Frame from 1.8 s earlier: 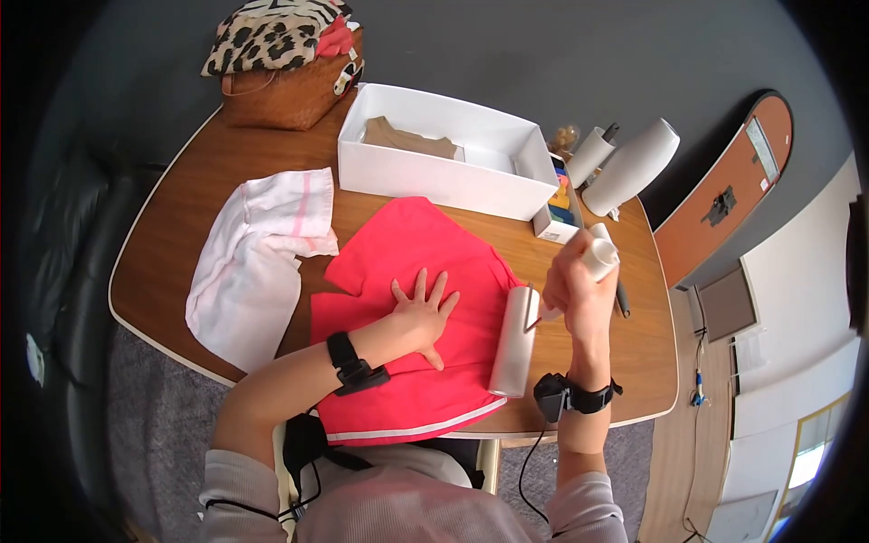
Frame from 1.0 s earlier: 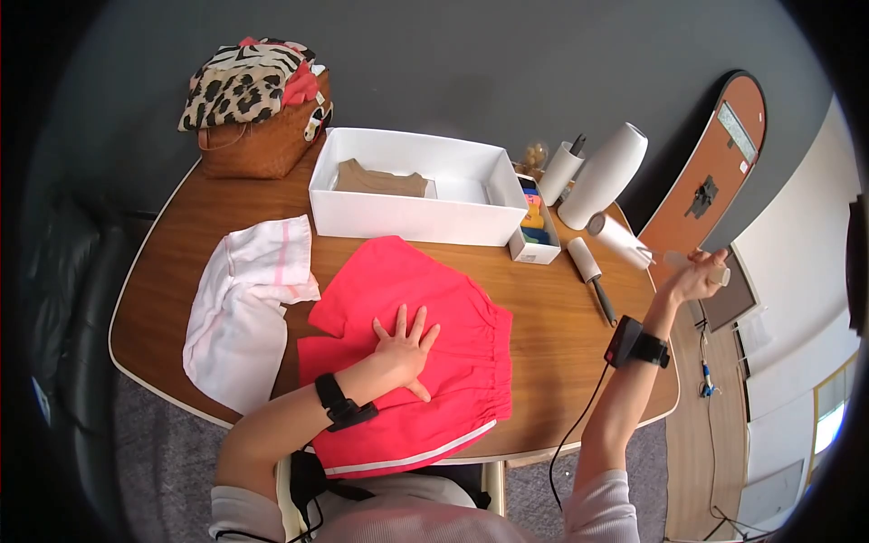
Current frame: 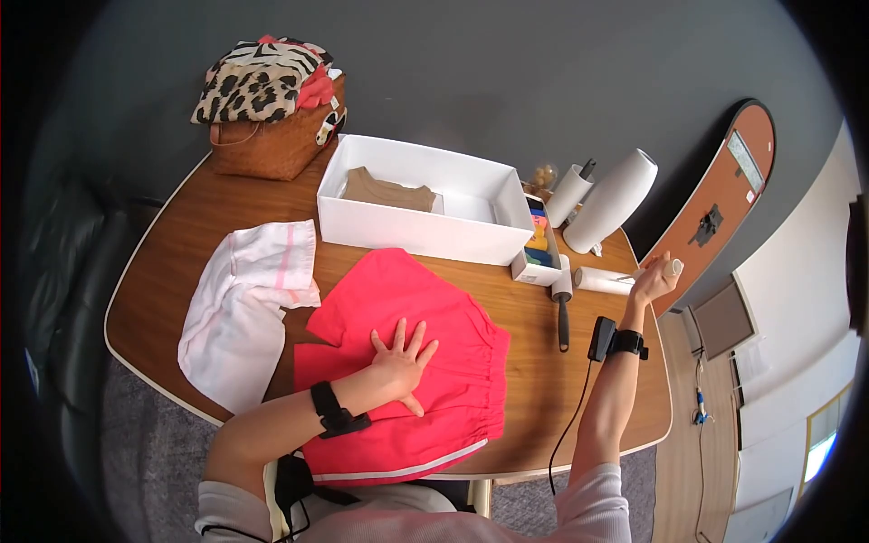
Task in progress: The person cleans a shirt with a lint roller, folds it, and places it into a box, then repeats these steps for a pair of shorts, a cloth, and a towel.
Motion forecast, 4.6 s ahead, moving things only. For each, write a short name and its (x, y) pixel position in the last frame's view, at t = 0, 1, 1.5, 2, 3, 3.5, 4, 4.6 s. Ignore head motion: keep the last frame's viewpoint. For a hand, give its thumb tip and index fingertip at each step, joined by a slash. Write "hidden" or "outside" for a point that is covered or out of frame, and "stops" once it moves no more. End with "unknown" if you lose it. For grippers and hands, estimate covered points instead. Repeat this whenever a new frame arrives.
pink shorts with white stripes: (434, 373) (434, 373) (424, 387) (431, 384) (489, 352) (475, 363) stops
right hand: (667, 250)/(662, 260) (628, 340)/(610, 341) (547, 336)/(550, 328) (515, 358)/(521, 346) (556, 340)/(562, 328) (553, 378)/(548, 364) (559, 373)/(552, 361) (521, 398)/(520, 329)

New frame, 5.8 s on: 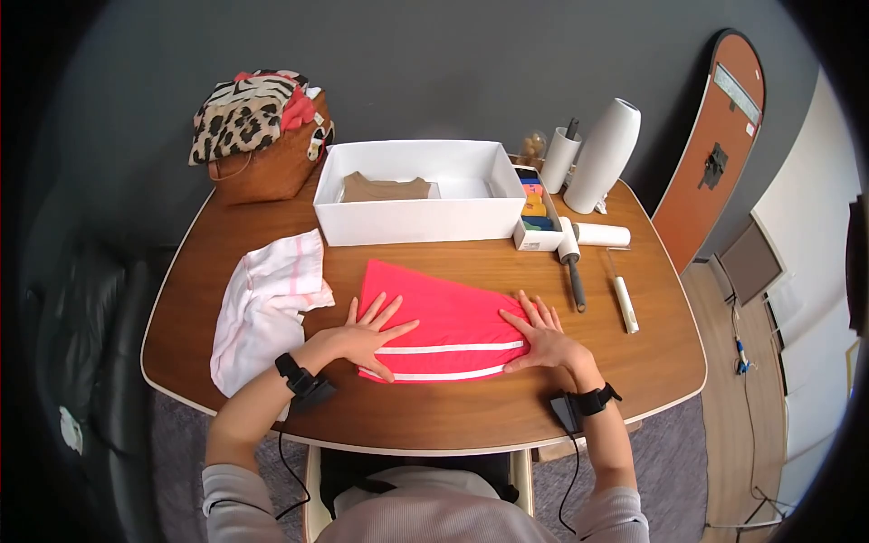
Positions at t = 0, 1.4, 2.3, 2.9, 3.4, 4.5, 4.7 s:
pink shorts with white stripes: (441, 329) (434, 354) (449, 323) stops
large lint roller with white handle: (603, 235) (603, 235) (603, 235) (603, 242) (611, 240) (434, 330) (468, 332)
left hand: (389, 387)/(414, 323) (442, 336)/(423, 318) (367, 343)/(389, 316) (369, 353)/(382, 315) (361, 314)/(374, 289) (371, 350)/(377, 291) (371, 349)/(379, 290)

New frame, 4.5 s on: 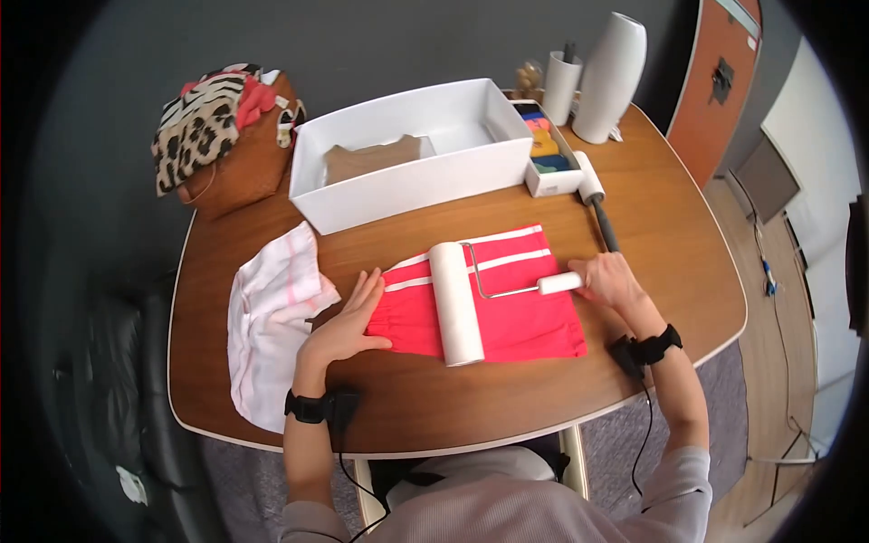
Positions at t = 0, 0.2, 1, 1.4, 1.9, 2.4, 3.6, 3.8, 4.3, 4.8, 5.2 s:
large lint roller with white handle: (456, 303) (494, 297) (587, 273) (419, 306) (477, 293) (544, 280) (479, 295) (397, 309) (502, 291) (446, 304) (426, 308)
right hand: (576, 279)/(580, 273) (607, 281)/(612, 276) (693, 277)/(700, 272) (529, 270)/(555, 257) (598, 240)/(604, 250) (655, 227)/(656, 237) (595, 233)/(610, 240) (541, 284)/(553, 274) (640, 211)/(636, 215) (588, 216)/(570, 229) (568, 230)/(556, 242)

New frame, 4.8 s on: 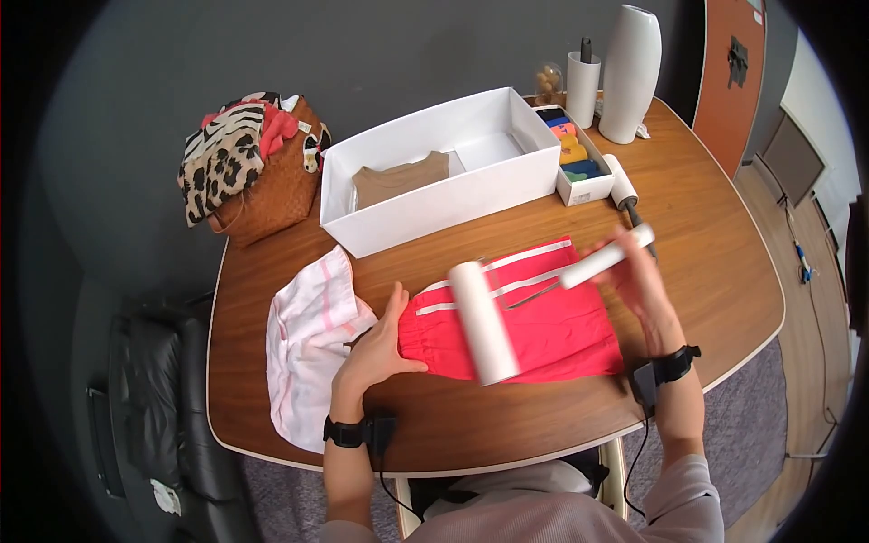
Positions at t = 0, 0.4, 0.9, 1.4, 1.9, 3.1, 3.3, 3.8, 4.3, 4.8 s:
pink shorts with white stripes: (523, 323) (523, 323) (523, 323) (523, 323) (523, 323) (511, 323) (513, 324) (461, 315) (499, 320) (431, 313)
large lint roller with white handle: (483, 323) (464, 328) (465, 327) (467, 330) (576, 291) (579, 290) (559, 296) (587, 281) stops
left hand: (426, 367)/(401, 288) (415, 370)/(390, 291) (404, 366)/(398, 329) (401, 348)/(393, 336) (404, 350)/(392, 345) (420, 332)/(404, 324) (428, 336)/(419, 318) (336, 313)/(327, 287) (435, 240)/(455, 201) (246, 238)/(262, 178)
right hand: (622, 226)/(604, 240) (602, 241)/(591, 254) (602, 238)/(588, 263) (605, 245)/(596, 255) (695, 208)/(684, 223) (694, 211)/(685, 227) (677, 215)/(674, 234) (705, 214)/(693, 231) stops

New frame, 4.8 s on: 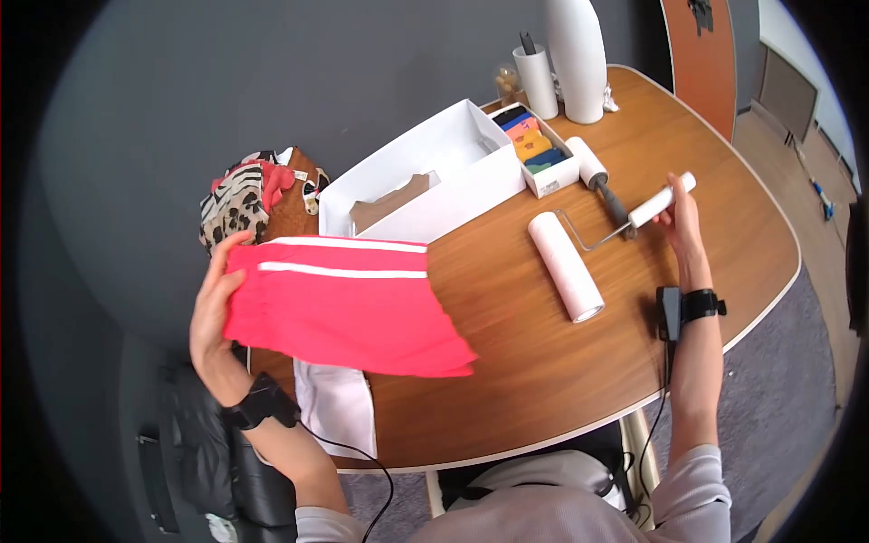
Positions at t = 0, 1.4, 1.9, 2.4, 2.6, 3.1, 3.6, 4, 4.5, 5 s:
pink shorts with white stripes: (350, 305) (461, 341) stops
large lint roller with white handle: (566, 266) (468, 328) (539, 290) (411, 347) (414, 347) (536, 294) (404, 352) (573, 272) (610, 230) (616, 125)
left hand: (242, 275)/(248, 232) (464, 375)/(425, 321) (431, 395)/(423, 327) (403, 364)/(389, 322) (401, 363)/(389, 330) (404, 367)/(386, 351) stops
right hand: (672, 174)/(661, 191) (568, 204)/(564, 226) (640, 174)/(634, 197) (511, 266)/(515, 287) (516, 265)/(520, 283) (636, 183)/(626, 194) (508, 281)/(510, 290) (680, 169)/(667, 177) (725, 172)/(716, 187) (712, 190)/(700, 191)

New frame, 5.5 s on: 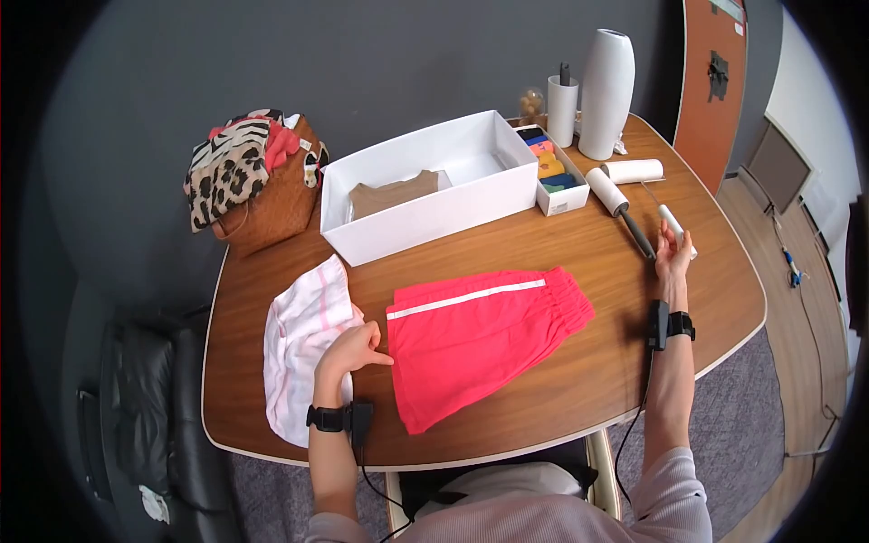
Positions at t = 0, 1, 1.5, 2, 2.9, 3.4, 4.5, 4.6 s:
pink shorts with white stripes: (478, 337) (464, 341) (411, 366) (435, 354) (448, 165) (387, 188) stops
white towel with pink stripes: (306, 345) (306, 345) (306, 345) (306, 345) (306, 345) (306, 345) (325, 351) (352, 347)
left hand: (391, 364)/(370, 346) (416, 409)/(420, 326) (407, 371)/(401, 311) (413, 357)/(393, 338) (413, 339)/(391, 337) (413, 338)/(393, 336) (321, 345)/(305, 315) (341, 347)/(333, 314)
right hand: (688, 231)/(676, 226) (565, 297)/(577, 296) (393, 328)/(415, 315) (448, 322)/(466, 312) (455, 147)/(449, 132) (405, 169)/(416, 156) (505, 335)/(495, 327) (502, 339)/(493, 330)

